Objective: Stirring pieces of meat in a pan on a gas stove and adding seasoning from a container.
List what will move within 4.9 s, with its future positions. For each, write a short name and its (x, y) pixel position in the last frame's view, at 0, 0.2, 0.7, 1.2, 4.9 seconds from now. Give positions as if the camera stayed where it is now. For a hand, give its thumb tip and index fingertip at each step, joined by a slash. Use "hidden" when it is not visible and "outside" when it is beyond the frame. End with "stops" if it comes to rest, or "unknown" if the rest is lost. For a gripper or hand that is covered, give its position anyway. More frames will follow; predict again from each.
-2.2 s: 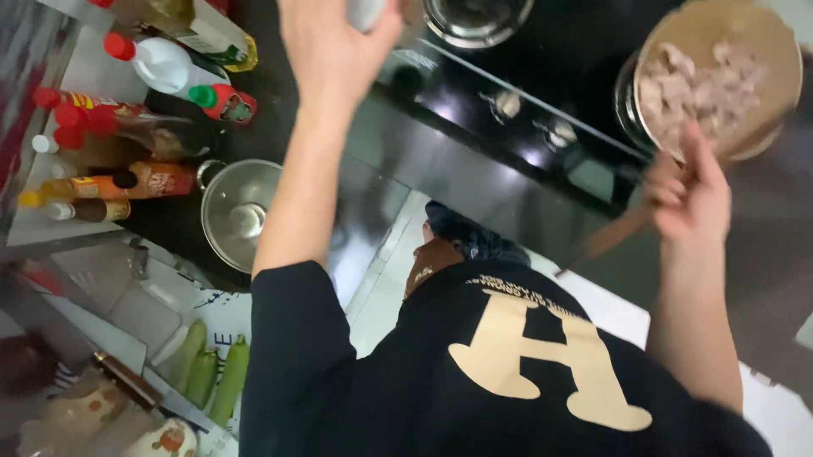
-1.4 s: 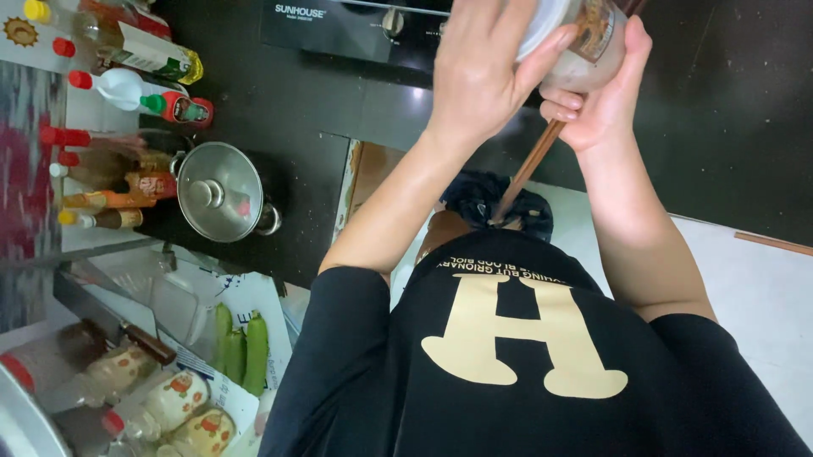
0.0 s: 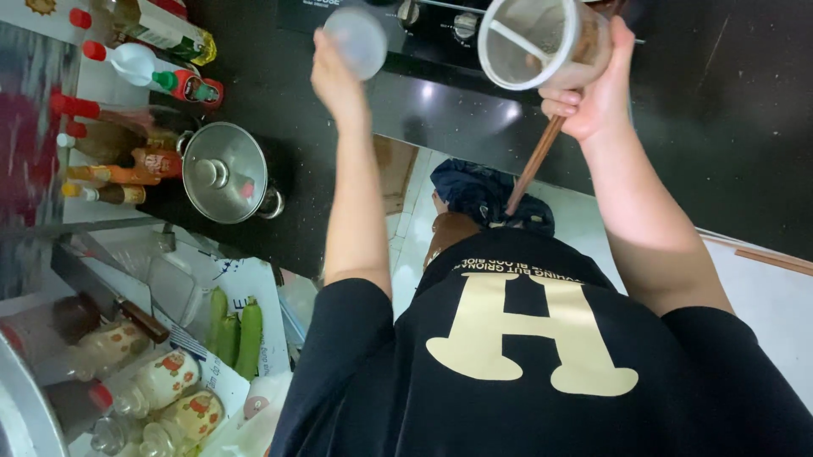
wooden chopsticks: (559, 121) (572, 117) (563, 146) hidden (620, 98)
clear plastic seasoning container: (549, 41) (568, 44) (577, 82) (619, 89) (662, 28)
round white plastic lid: (356, 43) (328, 98) (326, 108) stops
white plastic spoon: (527, 46) (561, 52) (576, 72) hidden hidden
left hand: (319, 39)/(343, 32) (306, 85)/(320, 92) (421, 64)/(422, 54) (554, 91)/(555, 97) unknown
right hand: (624, 15)/(547, 46) (654, 14)/(584, 47) (657, 38)/(601, 24) (666, 51)/(607, 35) (723, 3)/(637, 24)

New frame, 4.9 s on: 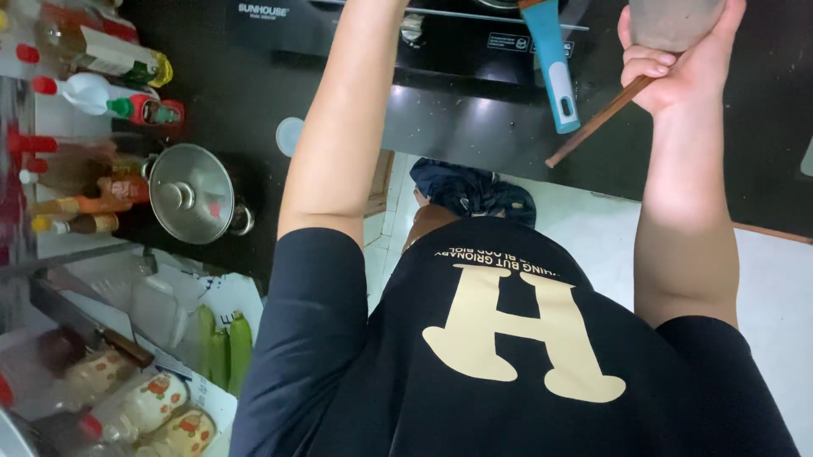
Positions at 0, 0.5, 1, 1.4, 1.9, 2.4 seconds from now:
wooden chopsticks: (629, 93) (574, 92) (623, 76) (578, 97) (514, 93) (503, 94)
clear plastic seasoning container: (673, 18) outside outside outside (466, 37) (440, 30)
round white plastic lid: (291, 136) (291, 136) (340, 63) (321, 89) (264, 170) outside
white plastic spoon: hidden outside outside (529, 0) hidden hidden
right hand: outside/(647, 14) outside outside outside/(518, 16) outside/(451, 58) outside/(462, 54)

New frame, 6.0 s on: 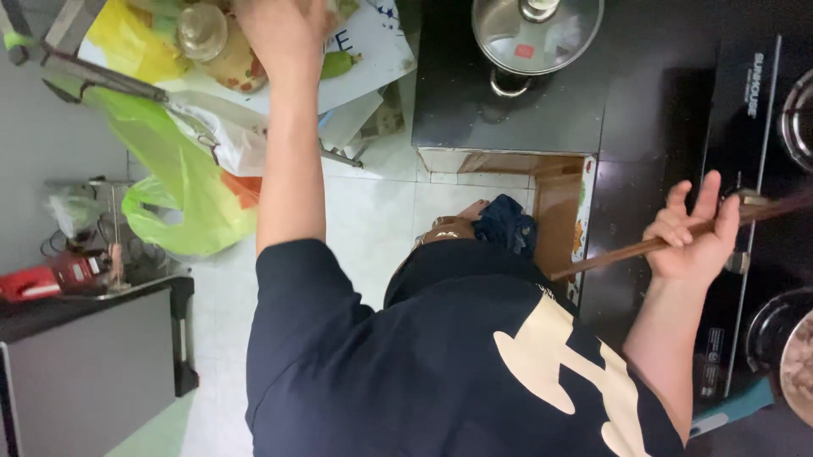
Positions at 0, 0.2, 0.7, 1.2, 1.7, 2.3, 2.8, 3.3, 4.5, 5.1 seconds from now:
wooden chopsticks: (686, 234) (665, 226) (643, 274) (627, 250) (624, 295) (624, 304) (607, 302) (604, 298) (617, 296) (631, 320)
glass jar of white seasoning: hidden (458, 84) (799, 307) (783, 291) (733, 329) (734, 340) (715, 341) (699, 342) (718, 339) (738, 373)
round glass jar lid: hidden hidden outside outside (550, 77) (682, 184) stops
right hand: (739, 197)/(716, 186) (718, 192)/(690, 179) (651, 264)/(724, 213) (728, 261)/(702, 210) (711, 322)/(702, 267) (705, 333)/(695, 270) (684, 323)/(681, 270) (678, 332)/(679, 288) (685, 338)/(668, 302) (705, 369)/(699, 315)

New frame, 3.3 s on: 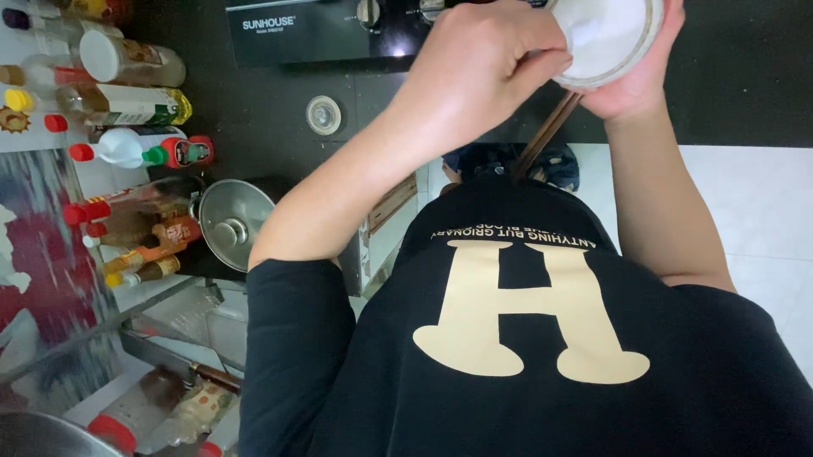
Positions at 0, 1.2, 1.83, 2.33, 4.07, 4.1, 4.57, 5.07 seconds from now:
wooden chopsticks: (565, 107) (565, 91) (586, 94) (583, 93) (580, 93) (579, 91) (547, 99) (532, 91)
glass jar of white seasoning: (605, 36) (607, 5) outside (636, 5) outside outside (590, 12) outside
round glass jar lid: (323, 114) (323, 114) (323, 114) (323, 114) (323, 114) (323, 114) (323, 114) (342, 88)
left hand: (565, 63)/(560, 54) outside unknown
right hand: outside outside/(606, 15) outside outside outside outside outside/(564, 24) outside/(529, 4)

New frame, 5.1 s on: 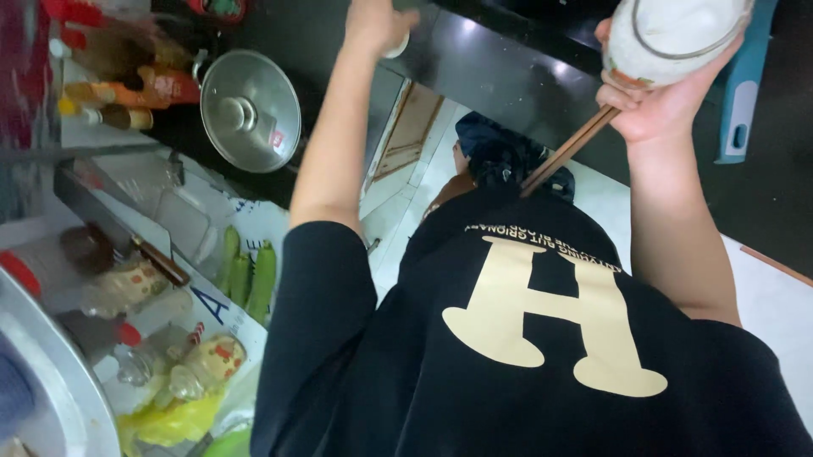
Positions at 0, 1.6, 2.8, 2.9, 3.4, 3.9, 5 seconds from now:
wooden chopsticks: (600, 119) (568, 99) (647, 45) (652, 39) (602, 59) outside outside
glass jar of white seasoning: (673, 38) (563, 30) (234, 253) (221, 262) (221, 262) hidden hidden
round glass jar lid: (394, 41) (483, 66) hidden hidden (170, 335) hidden hidden
left hand: (419, 5)/outside (563, 71)/outside unknown
right hand: (751, 22)/(636, 30) (632, 3)/(552, 15) outside outside outside (758, 32)/outside (707, 28)/outside

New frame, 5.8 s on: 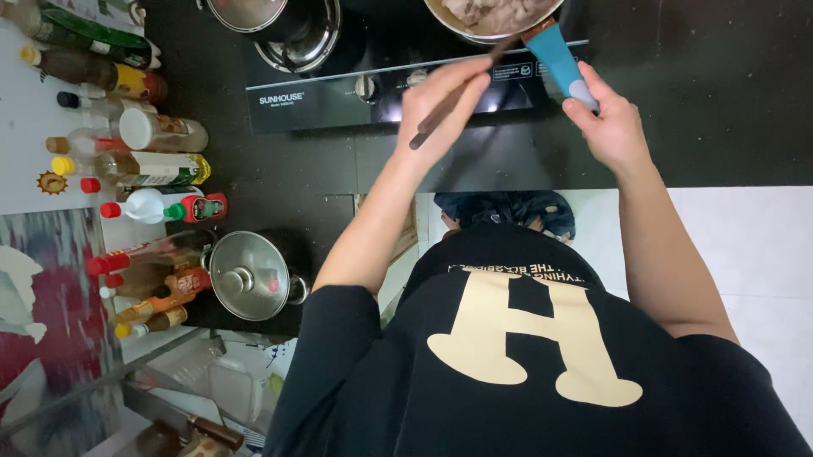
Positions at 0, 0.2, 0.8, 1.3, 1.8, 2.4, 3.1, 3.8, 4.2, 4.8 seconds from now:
wooden chopsticks: (476, 74) (447, 65) (453, 28) (475, 68) (441, 49) (395, 39) (448, 54) (462, 68) (432, 38) (485, 49)
frying pan with blue handle: (493, 11) (493, 15) (507, 19) (495, 19) (495, 26) (494, 32) (503, 29) (495, 22) (502, 19) (509, 17)
pieces of meat: (490, 11) (494, 14) (503, 16) (488, 17) (491, 24) (488, 26) (503, 26) (490, 21) (498, 18) hidden
left hand: (483, 77)/(480, 56) (463, 65)/(461, 46) (477, 15)/outside (481, 69)/(482, 51) (446, 57)/(441, 35) (441, 22)/(437, 17) (477, 42)/(477, 24) (478, 66)/(478, 44) (452, 11)/outside (510, 42)/(515, 22)

